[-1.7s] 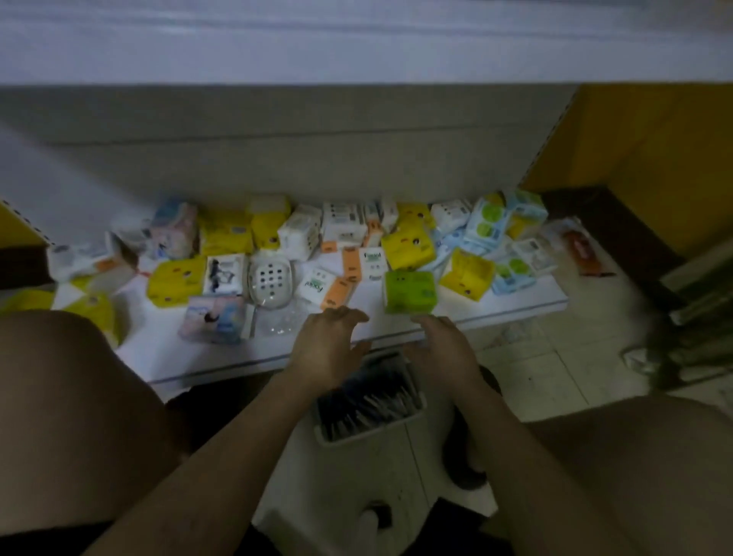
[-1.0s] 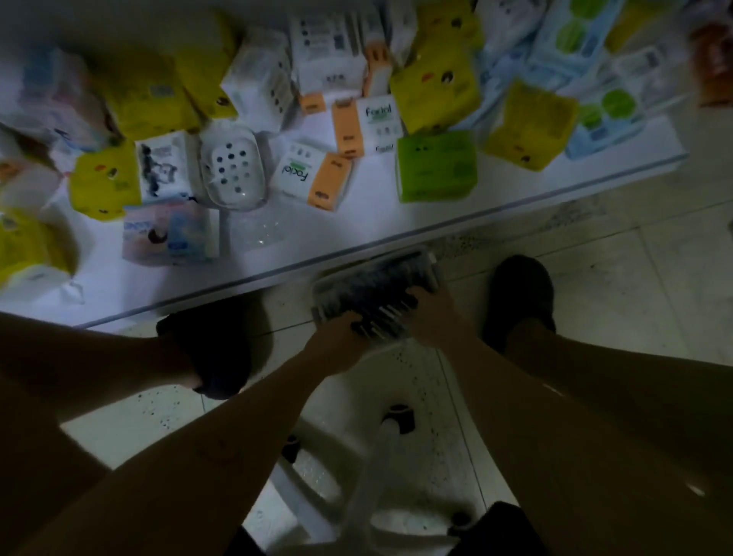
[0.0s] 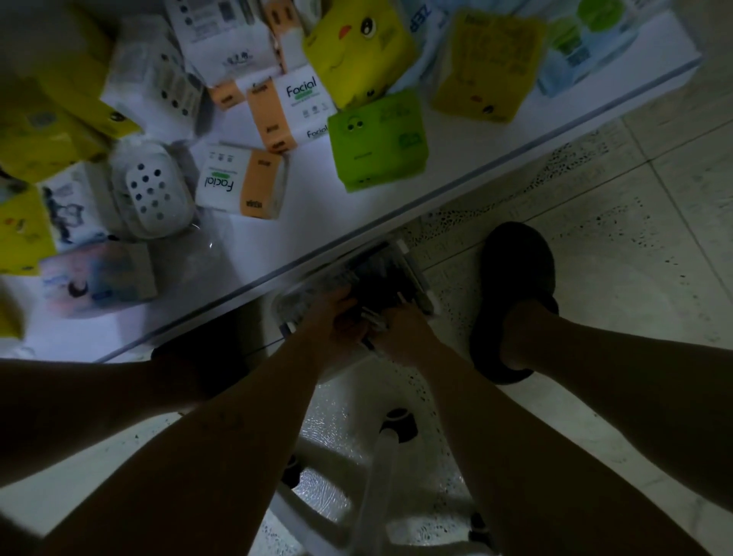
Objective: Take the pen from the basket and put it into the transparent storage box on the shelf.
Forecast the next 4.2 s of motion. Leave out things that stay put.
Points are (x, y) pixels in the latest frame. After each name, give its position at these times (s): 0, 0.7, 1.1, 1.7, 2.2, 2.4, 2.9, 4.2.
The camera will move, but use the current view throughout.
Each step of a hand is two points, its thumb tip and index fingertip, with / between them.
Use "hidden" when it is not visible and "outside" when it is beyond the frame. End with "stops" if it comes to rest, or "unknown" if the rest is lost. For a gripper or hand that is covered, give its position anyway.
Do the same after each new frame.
black pen with clear cap: hidden (319, 319) (203, 285) hidden hidden hidden hidden hidden
black pen with clear cap: hidden (389, 299) (301, 284) hidden hidden hidden hidden hidden
left hand: (355, 289)/(365, 298) (328, 333)/(311, 285) (220, 301)/(219, 236) unknown
right hand: (372, 329)/(380, 327) (403, 315)/(397, 284) (316, 285)/(337, 323) unknown

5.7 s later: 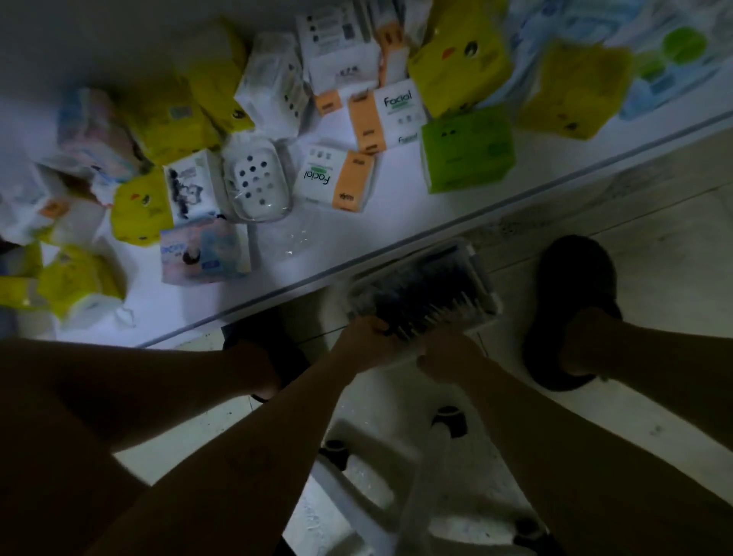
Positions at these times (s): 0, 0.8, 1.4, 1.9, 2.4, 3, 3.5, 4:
black pen with clear cap: hidden hidden hidden (379, 306) (348, 234) hidden hidden hidden
black pen with clear cap: hidden (456, 286) (447, 302) (446, 270) (409, 209) hidden hidden hidden
left hand: (407, 339)/(400, 339) (432, 330)/(438, 327) (431, 322)/(432, 330) (385, 315)/(396, 310) (327, 264)/(356, 265) unknown
right hand: (424, 356)/(424, 362) (467, 284)/(480, 291) (463, 290)/(454, 296) (450, 275)/(437, 281) (380, 207)/(382, 244) unknown

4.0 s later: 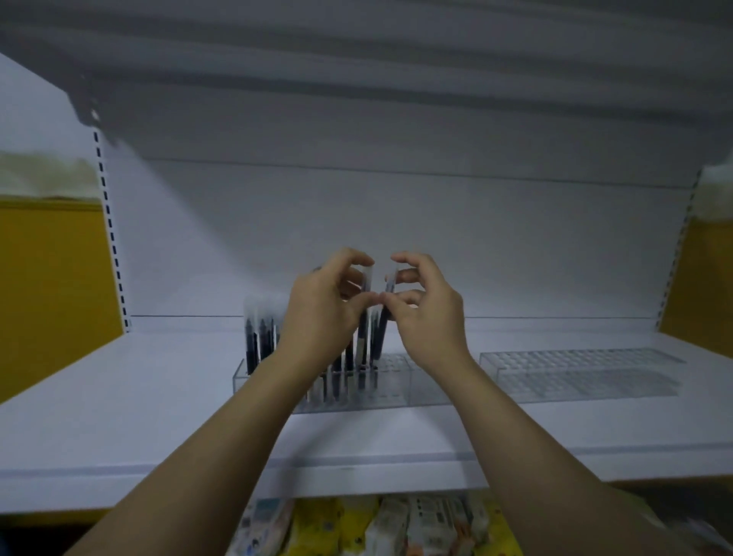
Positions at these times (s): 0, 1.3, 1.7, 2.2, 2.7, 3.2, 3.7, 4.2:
black pen with clear cap: (363, 324) (379, 351) stops
black pen with clear cap: (384, 318) (382, 346) stops
left hand: (381, 293)/(373, 265) (384, 306)/(375, 294) (438, 385)/(434, 355) outside outside outside outside outside
right hand: (381, 291)/(391, 257) (389, 353)/(395, 289) (454, 396)/(456, 339) outside outside outside outside outside

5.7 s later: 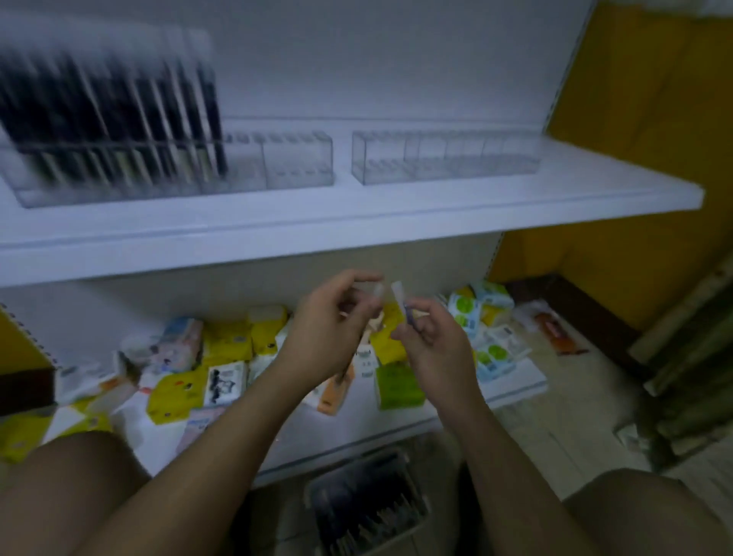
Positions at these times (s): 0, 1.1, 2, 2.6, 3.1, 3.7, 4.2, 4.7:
black pen with clear cap: (366, 304) (227, 38) (248, 110) stops
black pen with clear cap: (408, 312) (262, 50) (250, 105) stops
left hand: (379, 296)/(384, 280) outside outside (364, 192)/(367, 166) (383, 407)/(378, 371) (353, 522)/(349, 498) (347, 535)/(340, 529) (343, 523)/(338, 533)
right hand: (395, 319)/(396, 313) outside (248, 60)/outside (372, 192)/(374, 131) (396, 418)/(401, 382) (389, 512)/(395, 484) (381, 520)/(384, 509) (368, 530)/(372, 513)

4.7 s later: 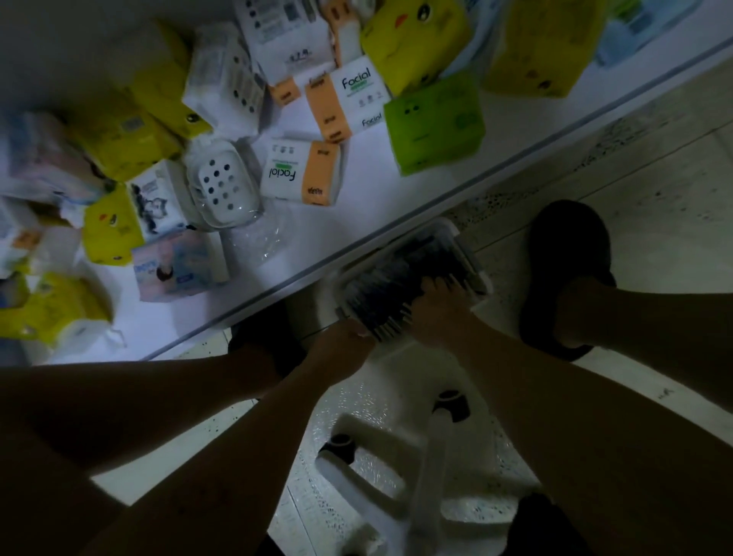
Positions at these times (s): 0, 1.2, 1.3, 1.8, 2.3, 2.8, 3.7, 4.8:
black pen with clear cap: hidden (389, 302) (387, 297) (318, 216) hidden hidden hidden hidden
black pen with clear cap: hidden (450, 285) (444, 278) (408, 194) hidden hidden hidden hidden
left hand: (373, 335)/(371, 341) (399, 318)/(395, 305) (388, 307)/(389, 301) (304, 224)/(334, 226) unknown
right hand: (410, 324)/(415, 300) (464, 293)/(458, 292) (459, 285)/(454, 290) (414, 209)/(396, 179) unknown

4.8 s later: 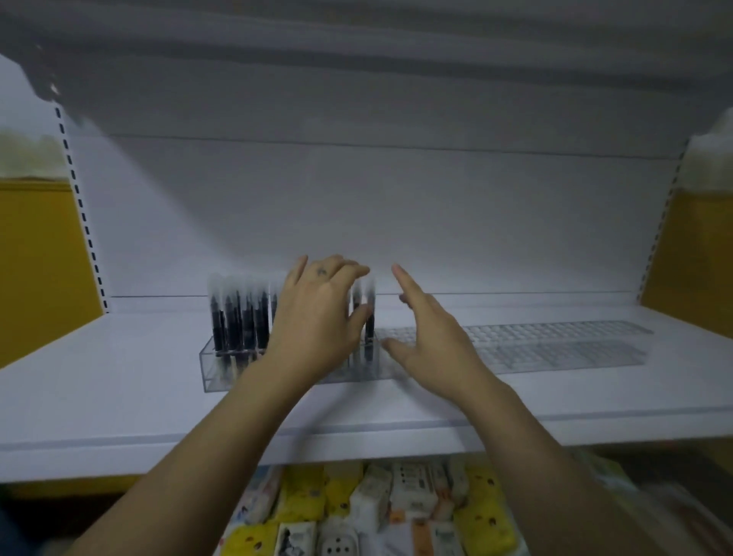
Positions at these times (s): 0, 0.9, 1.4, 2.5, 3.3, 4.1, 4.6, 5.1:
black pen with clear cap: hidden hidden hidden hidden outside (435, 537) (389, 391) (352, 294)
black pen with clear cap: hidden hidden hidden hidden outside outside (445, 421) (395, 309)
left hand: (370, 300)/(367, 262) outside outside outside outside (431, 528)/(449, 546) (392, 378)/(408, 353) (363, 253)/(371, 247)
right hand: (380, 335)/(395, 259) outside outside outside outside outside (431, 407)/(418, 409) (384, 293)/(399, 266)

